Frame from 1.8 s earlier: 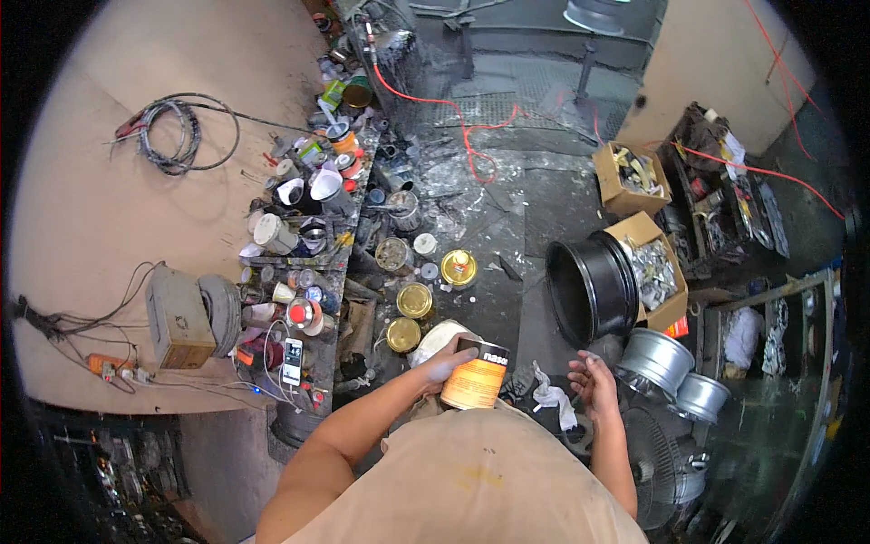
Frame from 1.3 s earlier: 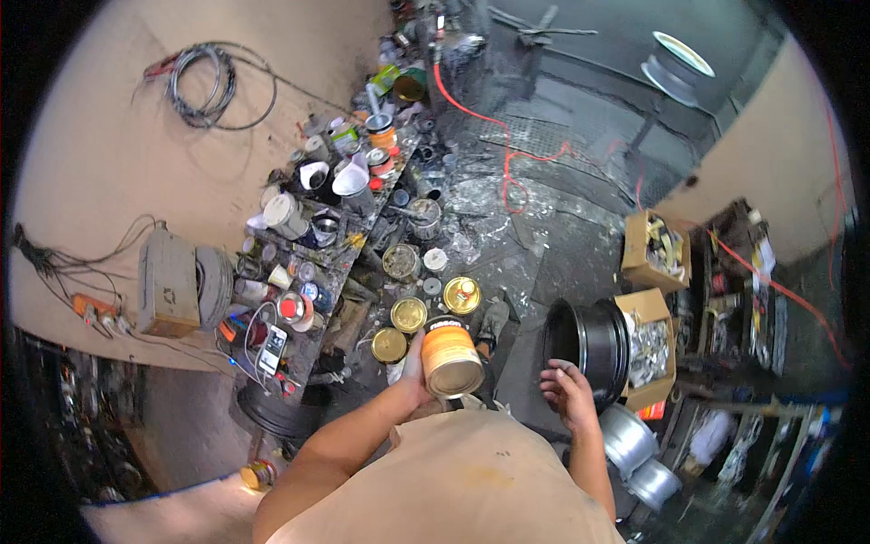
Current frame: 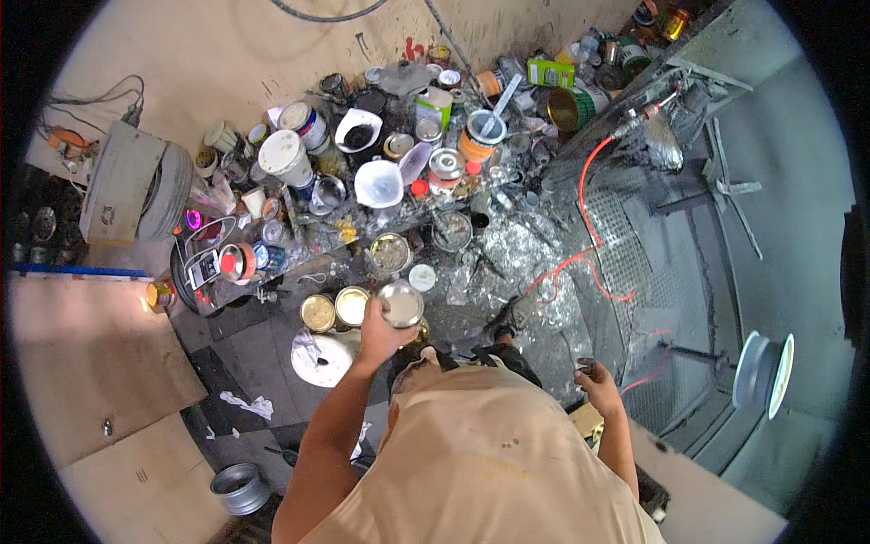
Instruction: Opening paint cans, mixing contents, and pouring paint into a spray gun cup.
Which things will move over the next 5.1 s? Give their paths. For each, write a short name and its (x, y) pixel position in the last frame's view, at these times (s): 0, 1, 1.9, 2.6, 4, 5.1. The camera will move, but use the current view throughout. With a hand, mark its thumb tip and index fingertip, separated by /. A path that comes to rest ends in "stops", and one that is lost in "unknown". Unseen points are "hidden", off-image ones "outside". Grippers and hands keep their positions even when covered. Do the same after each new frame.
orange-labelled paint can: (400, 307) (461, 255) (480, 316) (431, 299) (522, 217) (521, 244)
round metal paint can lid: (400, 303) (460, 253) (475, 323) (429, 297) (521, 215) (521, 243)
flat metal scraper: hidden hidden hidden hidden (495, 181) (482, 164)
left hand: (417, 327)/(388, 307) (477, 277)/(449, 252) (508, 311)/(458, 336) (454, 311)/(418, 300) (542, 233)/(510, 211) (545, 255)/(512, 241)
right hand: (578, 373)/(580, 363) (520, 215)/(517, 194) (487, 226)/(494, 229) (455, 252)/(463, 249) (499, 193)/(494, 177) (488, 176)/(476, 159)

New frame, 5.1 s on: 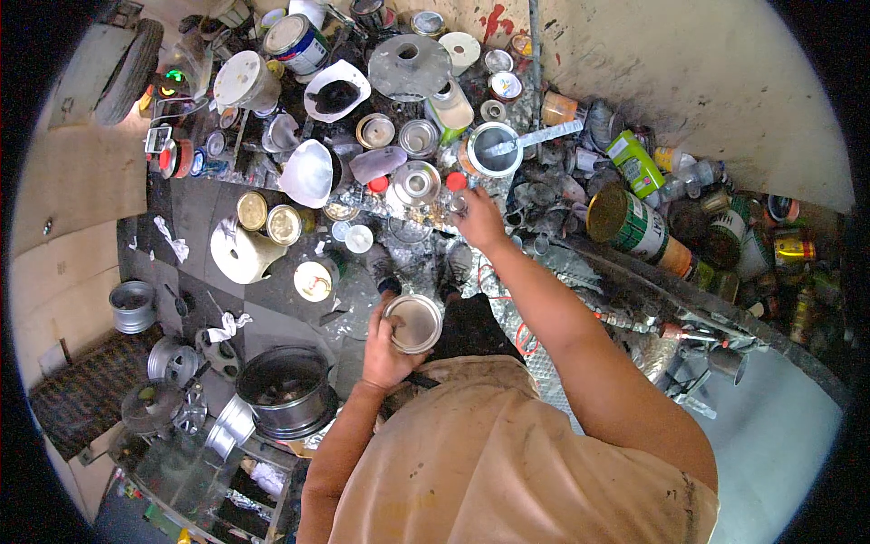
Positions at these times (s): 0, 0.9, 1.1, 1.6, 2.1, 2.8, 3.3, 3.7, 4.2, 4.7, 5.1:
orange-labelled paint can: (412, 325) (403, 334) (411, 322) (423, 311) (442, 302) (469, 212) (452, 199) (463, 199) stops
round metal paint can lid: (412, 324) (403, 333) (411, 321) (423, 310) (442, 301) (469, 210) (455, 195) (463, 195) stops
small red cap: (455, 181) (450, 185) (441, 184) (415, 181) (417, 181) (403, 182) stops
flat metal scraper: (455, 204) hidden hidden (490, 206) (490, 206) (500, 229) (505, 244) (502, 237) (489, 219) (490, 214) (491, 211)
left hand: (427, 350)/(402, 319) (417, 355)/(390, 328) (421, 345)/(400, 311) (429, 336)/(410, 303) (445, 328)/(432, 295) (482, 236)/(456, 208) (464, 224)/(436, 182) (473, 230)/(453, 170) (471, 221)/(454, 166) (466, 222)/(454, 169) (464, 224)/(450, 169)
right hand: (456, 216)/(459, 190) (452, 199)/(454, 171) (461, 200)/(456, 183) (414, 191)/(416, 171) (410, 199)/(416, 180) (497, 223)/(500, 198) (503, 237)/(506, 236) (509, 252)/(506, 242) (489, 226)/(493, 225) (494, 214)/(504, 220) (489, 214)/(499, 219)

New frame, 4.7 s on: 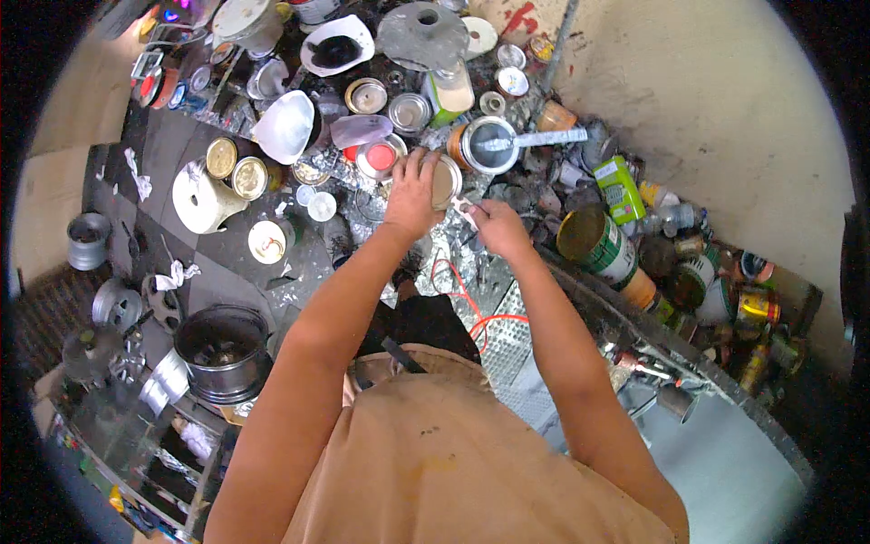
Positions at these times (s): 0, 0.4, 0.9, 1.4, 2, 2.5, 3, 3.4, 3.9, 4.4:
orange-labelled paint can: (442, 184) (440, 188) (440, 190) (440, 189) (414, 247) (466, 245) (529, 191) (524, 170) (534, 175) (533, 173)
round metal paint can lid: (442, 181) (441, 186) (441, 187) (441, 187) (414, 244) (411, 210) (258, 247) (254, 277) (282, 249) (513, 171)
flat metal scraper: (465, 211) (467, 208) (466, 213) (456, 215) hidden hidden (436, 203) (436, 203) (436, 203) hidden
left hand: (438, 215)/(439, 157) (436, 216)/(435, 156) (439, 214)/(436, 155) (438, 212)/(439, 154) (400, 266)/(431, 209) (391, 281)/(447, 152) (225, 281)/(265, 197) (229, 309)/(253, 233) (277, 291)/(283, 202) (505, 228)/(531, 127)
right hand: (469, 212)/(477, 220) (464, 211)/(473, 218) (464, 214)/(469, 220) (454, 212)/(453, 216) (403, 262)/(426, 209) (417, 279)/(507, 225) (503, 215)/(566, 181) (512, 205)/(563, 153) (509, 195)/(570, 161) (495, 197)/(559, 158)

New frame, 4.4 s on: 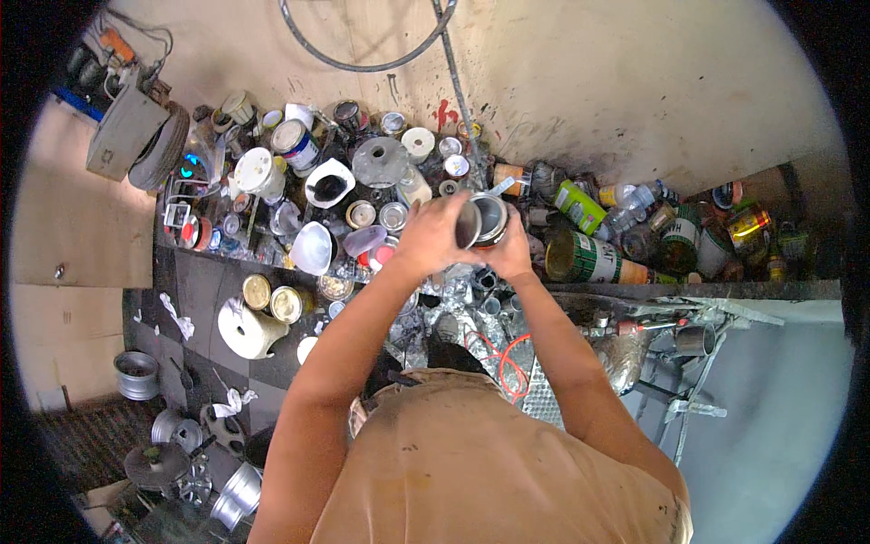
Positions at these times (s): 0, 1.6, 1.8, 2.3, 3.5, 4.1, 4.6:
orange-labelled paint can: (489, 222) (445, 134) (413, 117) (419, 116) hidden (414, 125) (414, 125)
round metal paint can lid: (466, 224) (442, 124) (410, 109) (420, 108) hidden (417, 113) (417, 113)
left hand: (477, 264)/(466, 192) (352, 421)/(342, 417) (365, 454)/(355, 451) (338, 440)/(333, 436) (279, 405)/(313, 384) (301, 421)/(321, 405) (221, 389)/(229, 382)
right hand: (470, 250)/(503, 203) (438, 166)/(469, 134) (415, 141)/(443, 110) (431, 135)/(456, 104) (287, 462)/(248, 411) (267, 453)/(277, 416) (166, 400)/(184, 373)

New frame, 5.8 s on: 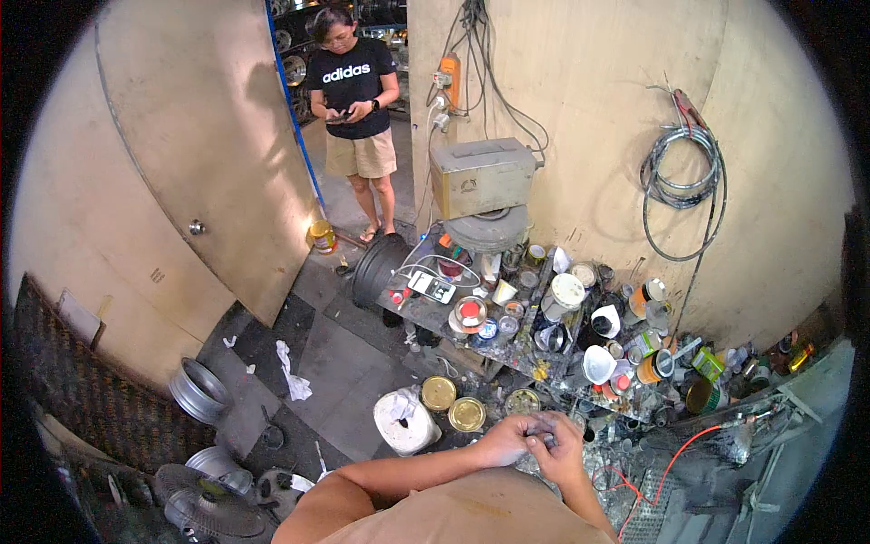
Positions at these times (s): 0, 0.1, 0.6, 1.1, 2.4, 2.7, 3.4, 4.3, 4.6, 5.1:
left hand: (540, 444)/(554, 433) (539, 441)/(553, 429) (551, 414)/(565, 421) (553, 425)/(563, 433) (562, 443)/(558, 443) (547, 434)/(544, 434) (555, 437)/(550, 438) (563, 418)/(586, 410) (557, 442)/(564, 451) (552, 468)/(538, 470)
right hand: (525, 440)/(537, 420) (523, 439)/(538, 414) (498, 460)/(529, 404) (501, 462)/(534, 427) (516, 461)/(540, 410) (506, 460)/(529, 405) (510, 459)/(535, 408) (510, 459)/(545, 403) (522, 464)/(546, 424) (531, 465)/(546, 452)

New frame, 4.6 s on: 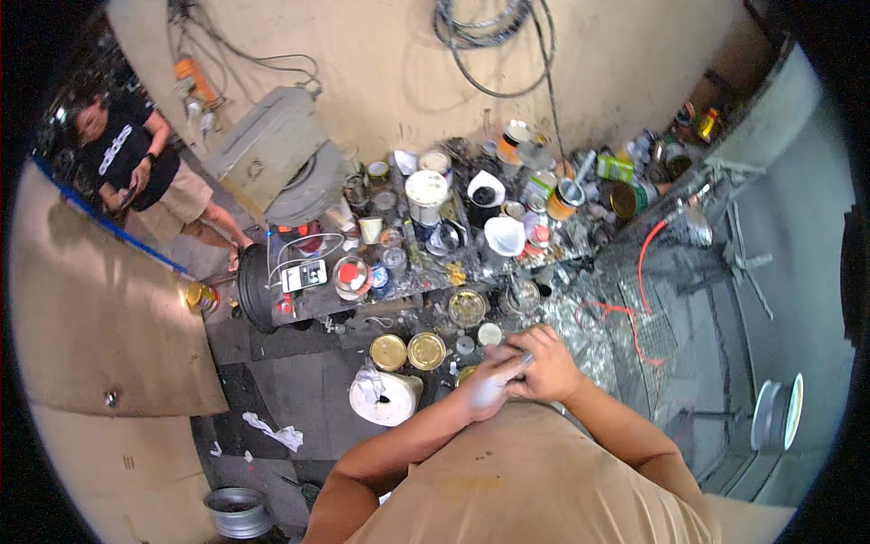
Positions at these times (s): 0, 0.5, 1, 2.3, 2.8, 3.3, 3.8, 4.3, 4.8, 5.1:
white lidded plastic tub: (426, 194) (426, 194) (426, 194) (431, 188) (432, 191) (464, 232) (497, 283) (498, 302) (376, 214) (346, 207)
left hand: (519, 356)/(532, 358) (533, 379)/(522, 386) (517, 338)/(512, 336) (445, 209)/(446, 180) (445, 216)/(446, 177) (476, 266)/(471, 216) (516, 310)/(504, 260) (505, 329)/(504, 280) (389, 230)/(369, 194) (372, 242)/(358, 211)
right hand: (501, 397)/(495, 348) (511, 387)/(515, 366) (532, 356)/(539, 343) (544, 392)/(550, 390) (549, 357)/(554, 357) (526, 340)/(533, 327) (492, 335)/(505, 279) (497, 337)/(506, 287) (525, 354)/(543, 319) (537, 369)/(553, 342)

